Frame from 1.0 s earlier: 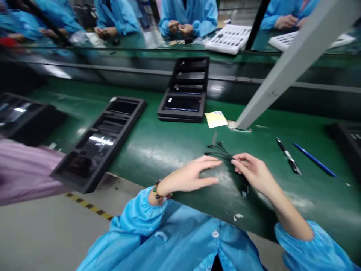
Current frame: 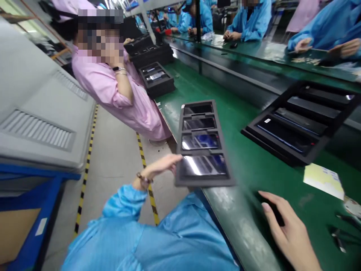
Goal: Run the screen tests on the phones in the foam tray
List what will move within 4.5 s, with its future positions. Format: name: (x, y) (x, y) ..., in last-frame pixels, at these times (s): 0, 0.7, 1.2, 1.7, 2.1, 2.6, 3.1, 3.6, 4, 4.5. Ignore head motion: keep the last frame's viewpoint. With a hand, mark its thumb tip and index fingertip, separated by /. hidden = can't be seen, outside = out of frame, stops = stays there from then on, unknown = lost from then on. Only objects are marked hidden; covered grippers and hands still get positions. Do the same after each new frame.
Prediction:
black foam tray with four phones: hidden (238, 191) (268, 220) (270, 210) (270, 210) (270, 210) (270, 210) (270, 210) (270, 210) (269, 206)
right hand: (266, 207)/(262, 194) (322, 267)/(321, 241) unknown

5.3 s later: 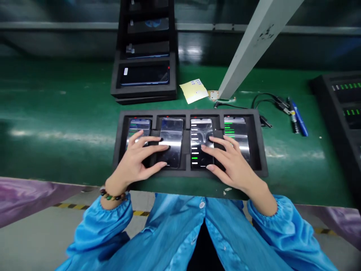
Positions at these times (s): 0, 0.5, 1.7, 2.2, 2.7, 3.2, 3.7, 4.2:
left hand: (161, 159)/(164, 149) (182, 138)/(180, 126) (183, 139)/(177, 117) (165, 151)/(160, 126) (166, 152)/(162, 129) (121, 143)/(124, 137) (134, 146)/(135, 139) (158, 176)/(169, 164)
right hand: (211, 165)/(203, 152) (262, 146)/(249, 139) (269, 143)/(254, 135) (266, 143)/(250, 134) (264, 143)/(248, 133) (266, 143)/(247, 136) (260, 142)/(245, 134) (265, 144)/(247, 135)

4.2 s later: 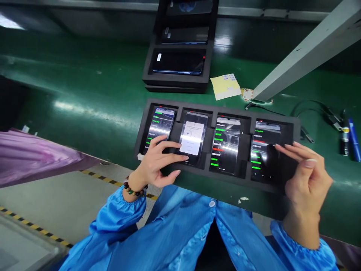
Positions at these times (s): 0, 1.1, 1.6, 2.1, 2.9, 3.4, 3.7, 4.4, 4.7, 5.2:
left hand: (177, 169)/(190, 160) (180, 161)/(186, 152) (181, 162)/(188, 151) (179, 164)/(188, 159) (179, 162)/(189, 152) (174, 167)/(186, 162) (171, 165)/(180, 160) (177, 170)/(188, 163) (178, 169)/(189, 159) (178, 164)/(186, 153)

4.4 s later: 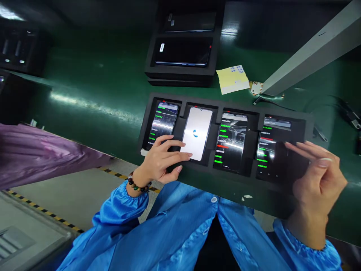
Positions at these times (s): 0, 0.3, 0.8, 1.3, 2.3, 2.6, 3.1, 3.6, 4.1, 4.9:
left hand: (180, 166)/(191, 159) (181, 165)/(192, 156) (182, 160)/(190, 149) (185, 158)/(191, 140) (181, 167)/(191, 160) (180, 170)/(192, 163) (180, 169)/(190, 161) (180, 168)/(189, 161) (179, 168)/(188, 160) (179, 167)/(187, 160)

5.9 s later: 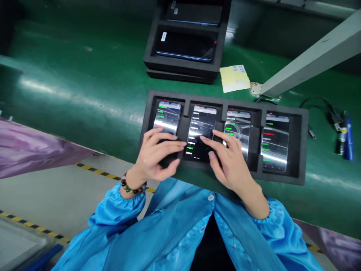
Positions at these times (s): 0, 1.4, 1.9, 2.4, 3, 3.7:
black foam tray with four phones: (220, 136) (220, 136) (218, 137) (167, 133) (115, 124) (114, 117)
left hand: (175, 157)/(182, 149) (191, 158)/(196, 149) (158, 127)/(146, 108) (57, 123)/(73, 113) outside/(12, 109) outside/(16, 110)
right hand: (214, 154)/(204, 139) (308, 152)/(302, 139) (317, 147)/(309, 136) unknown

